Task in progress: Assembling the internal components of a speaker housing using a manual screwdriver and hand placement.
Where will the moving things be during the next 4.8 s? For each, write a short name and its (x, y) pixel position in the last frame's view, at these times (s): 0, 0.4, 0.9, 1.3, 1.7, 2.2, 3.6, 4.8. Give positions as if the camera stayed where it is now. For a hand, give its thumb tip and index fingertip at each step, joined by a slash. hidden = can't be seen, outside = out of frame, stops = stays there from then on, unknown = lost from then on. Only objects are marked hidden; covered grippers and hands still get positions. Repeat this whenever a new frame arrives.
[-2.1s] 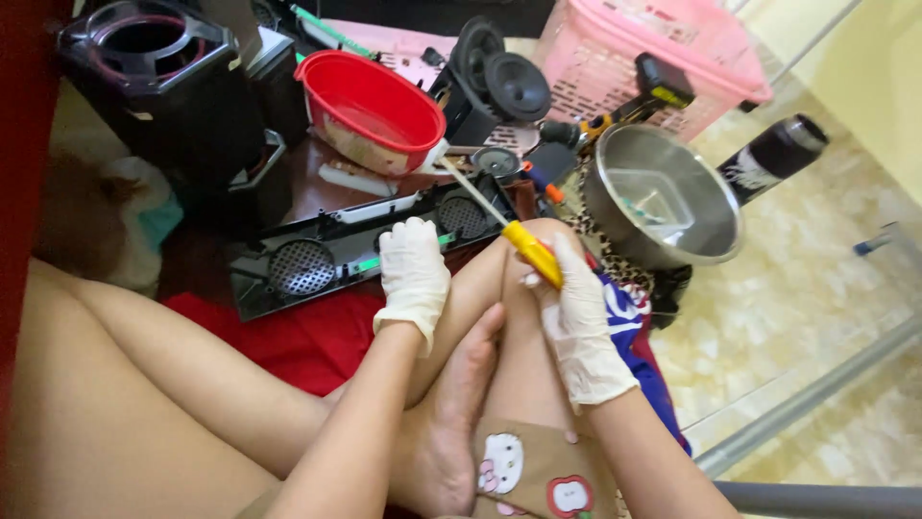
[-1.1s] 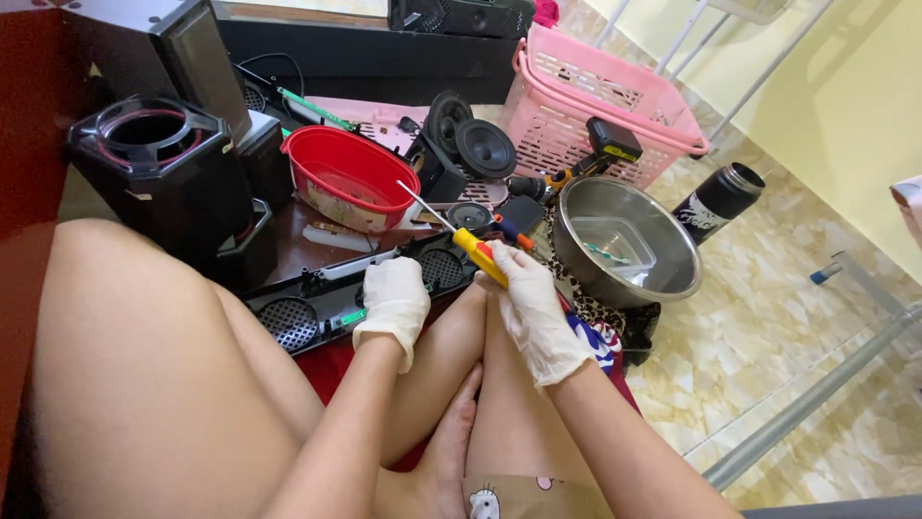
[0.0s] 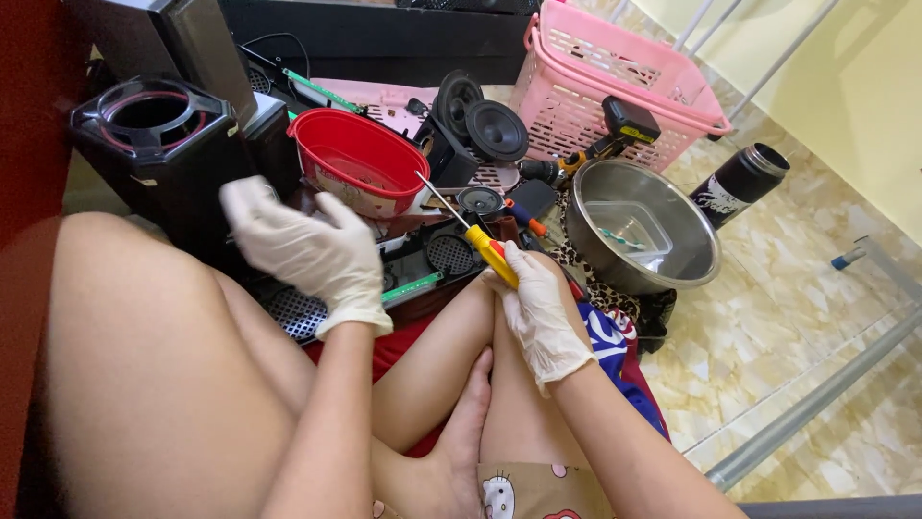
yellow-handled screwdriver: (474, 234) (474, 236) (475, 237) (478, 242) (482, 249) (500, 219) (456, 198) (450, 199)
black speaker box with red-ringed opening: (166, 151) (171, 155) (167, 147) (178, 142) (187, 150) (271, 176) stops
left hand: (318, 185)/(249, 176) (297, 202)/(198, 226) (301, 217)/(198, 216) (292, 210)/(189, 207) (296, 217)/(194, 212) (328, 228)/(236, 235) (413, 195)/(419, 204) (436, 212)/(418, 212)
right hand: (511, 233)/(504, 238) (514, 248)/(497, 248) (515, 243)/(505, 244) (518, 248)/(508, 248) (522, 254)/(513, 255) (544, 231)/(534, 227) (495, 198)/(488, 197) (499, 197)/(481, 201)

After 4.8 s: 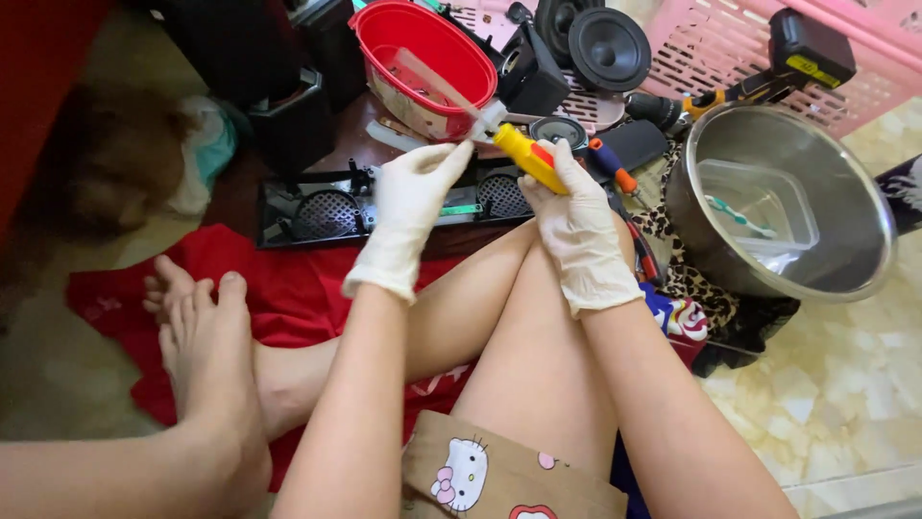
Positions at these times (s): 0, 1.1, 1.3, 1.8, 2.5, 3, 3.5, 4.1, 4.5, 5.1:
yellow-handled screwdriver: (500, 133) (481, 138) (479, 141) (484, 145) (494, 149) (483, 154) stops
long black speaker panel with grilles: (418, 206) (394, 197) (388, 204) (392, 204) (397, 209) (395, 207) (384, 213) stops
left hand: (472, 146)/(457, 144) (413, 205)/(367, 178) (413, 209)/(364, 179) (424, 243)/(372, 191) (415, 247)/(365, 196) (412, 260)/(376, 205) (395, 257)/(377, 230) (395, 256)/(376, 229) (400, 255)/(382, 225) (403, 255)/(384, 230)
right hand: (563, 139)/(543, 141) (536, 138)/(520, 138) (532, 141)/(514, 141) (537, 143)/(519, 143) (546, 152)/(528, 150) (538, 155)/(524, 153) stops

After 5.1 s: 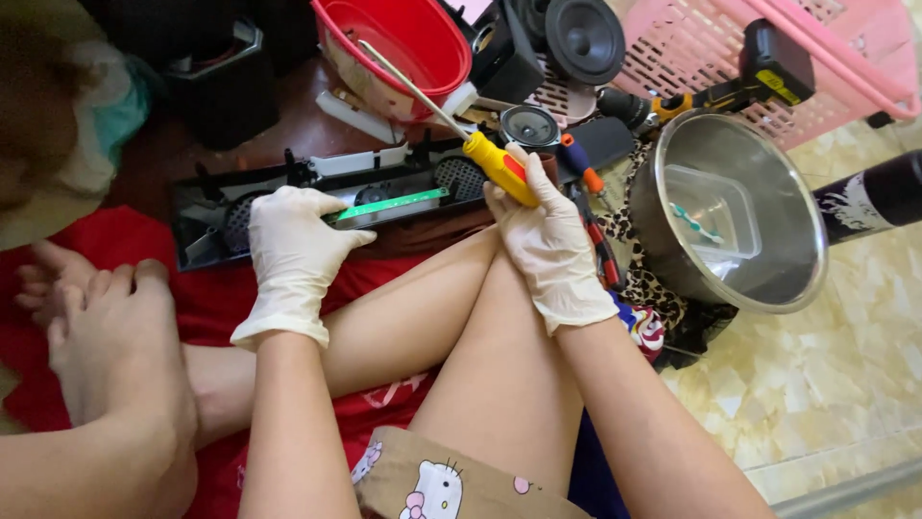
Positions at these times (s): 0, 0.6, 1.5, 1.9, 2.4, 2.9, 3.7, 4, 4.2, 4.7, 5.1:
yellow-handled screwdriver: (473, 143) (461, 159) (492, 128) (486, 144) (479, 155) (474, 159) (574, 136) (556, 168) (548, 177) hidden hidden
long black speaker panel with grilles: (357, 199) (361, 205) (324, 216) (326, 221) (329, 214) (336, 215) stops
left hand: (370, 244)/(349, 213) (377, 246)/(359, 214) (326, 264)/(311, 225) (355, 232)/(324, 212) (339, 176)/(327, 157) (333, 176)/(322, 165) (324, 178)/(315, 167) (330, 177)/(325, 163) stops
right hand: (537, 153)/(515, 144) (529, 154)/(507, 147) (571, 140)/(541, 145) (572, 136)/(538, 138) (570, 140)/(534, 136) (558, 141)/(526, 137) (661, 132)/(638, 134) (620, 150)/(619, 165) (586, 165)/(595, 172) (552, 207)/(562, 190) (462, 138)/(457, 102)

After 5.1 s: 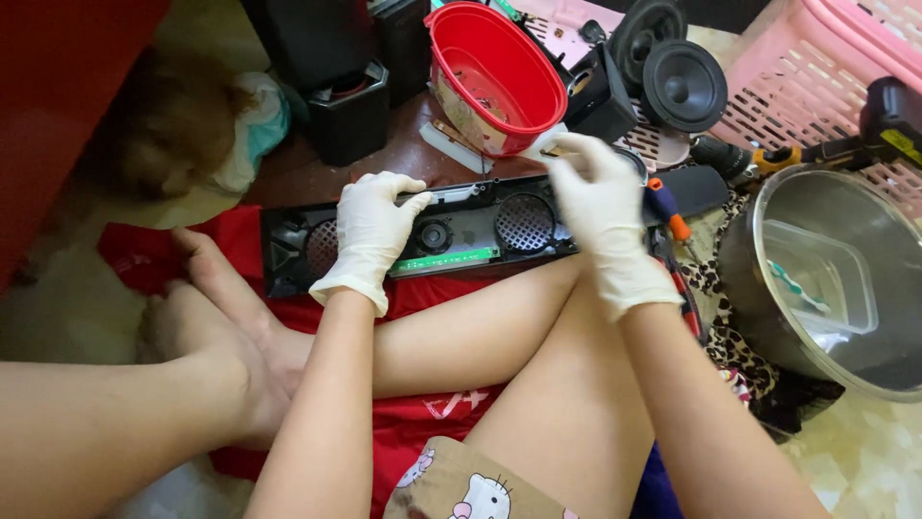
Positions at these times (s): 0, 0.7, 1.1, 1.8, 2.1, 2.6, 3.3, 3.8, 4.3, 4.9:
long black speaker panel with grilles: (428, 234) (449, 238) (432, 235) stops
red oval plastic tub: (496, 78) (502, 83) (520, 72) (502, 74) (504, 76) (503, 69) (498, 69) (503, 57) (494, 63) (508, 72)
thin brown and green circuit board strip: hidden hidden hidden hidden hidden hidden hidden hidden (567, 139) (578, 173)
left hand: (432, 199)/(427, 186) (465, 101)/(441, 141) (510, 102)/(509, 132) (496, 113)/(494, 147) (499, 111)/(494, 145) (496, 109)/(491, 140) (503, 105)/(497, 135) (492, 93)/(501, 123) (505, 102)/(501, 129) (444, 146)/(447, 168)
right hand: (556, 171)/(555, 139) (576, 207)/(576, 190) (601, 168)/(596, 156) (579, 156)/(583, 155) (573, 164)/(579, 153) (560, 170)/(576, 152) (568, 165)/(566, 154) (570, 153)/(570, 146) (574, 133)/(578, 130) (595, 200)/(596, 189)

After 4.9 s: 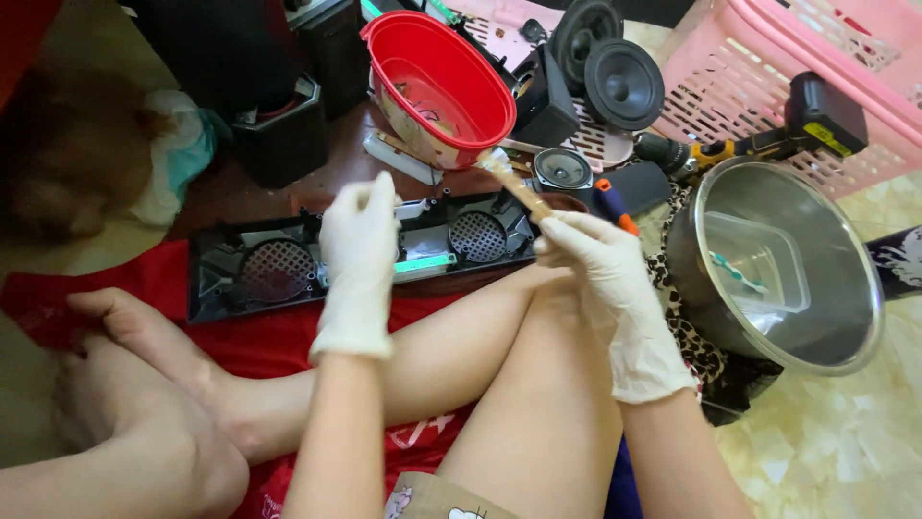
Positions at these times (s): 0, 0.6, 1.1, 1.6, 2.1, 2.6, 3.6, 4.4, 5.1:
thin brown and green circuit board strip: (527, 199) (492, 232) (482, 246) (489, 185) (592, 228) (591, 224) (550, 232) (511, 226) (556, 208)
left hand: (390, 178)/(395, 199) (378, 173)/(428, 205) (431, 217)/(437, 234) (425, 188)/(431, 207) (541, 213)/(530, 227) (526, 228)/(518, 231) (482, 222)/(484, 232) (446, 199)/(460, 214) (478, 211)/(483, 220)
right hand: (546, 226)/(547, 213) (528, 250)/(521, 241) (514, 258)/(507, 251) (547, 232)/(507, 213) (547, 216)/(530, 206) (544, 214)/(521, 210) (553, 214)/(535, 210) (575, 206)/(549, 192) (549, 219)/(539, 197)

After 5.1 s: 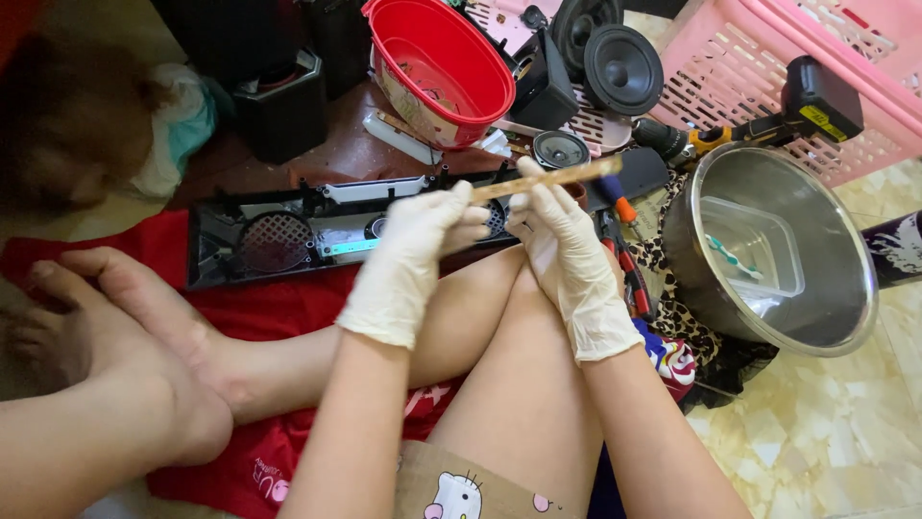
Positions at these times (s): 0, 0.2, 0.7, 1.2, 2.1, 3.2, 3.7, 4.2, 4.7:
thin brown and green circuit board strip: (545, 179) (562, 147) (562, 126) (438, 176) (412, 212) (408, 183) (429, 190) (440, 203) (437, 203)
left hand: (467, 181)/(472, 191) (498, 202)/(501, 194) (509, 197)/(518, 218) (345, 126)/(397, 157) (366, 163)/(377, 176) (334, 161)/(348, 167) (399, 164)/(407, 166) (418, 173)/(419, 175) (416, 172)/(422, 181)
right hand: (537, 189)/(527, 167) (517, 195)/(518, 172) (521, 189)/(515, 173) (458, 236)/(469, 207) (445, 250)/(449, 225) (434, 247)/(482, 151) (448, 223)/(457, 189) (458, 218)/(462, 198) (457, 219)/(460, 200)

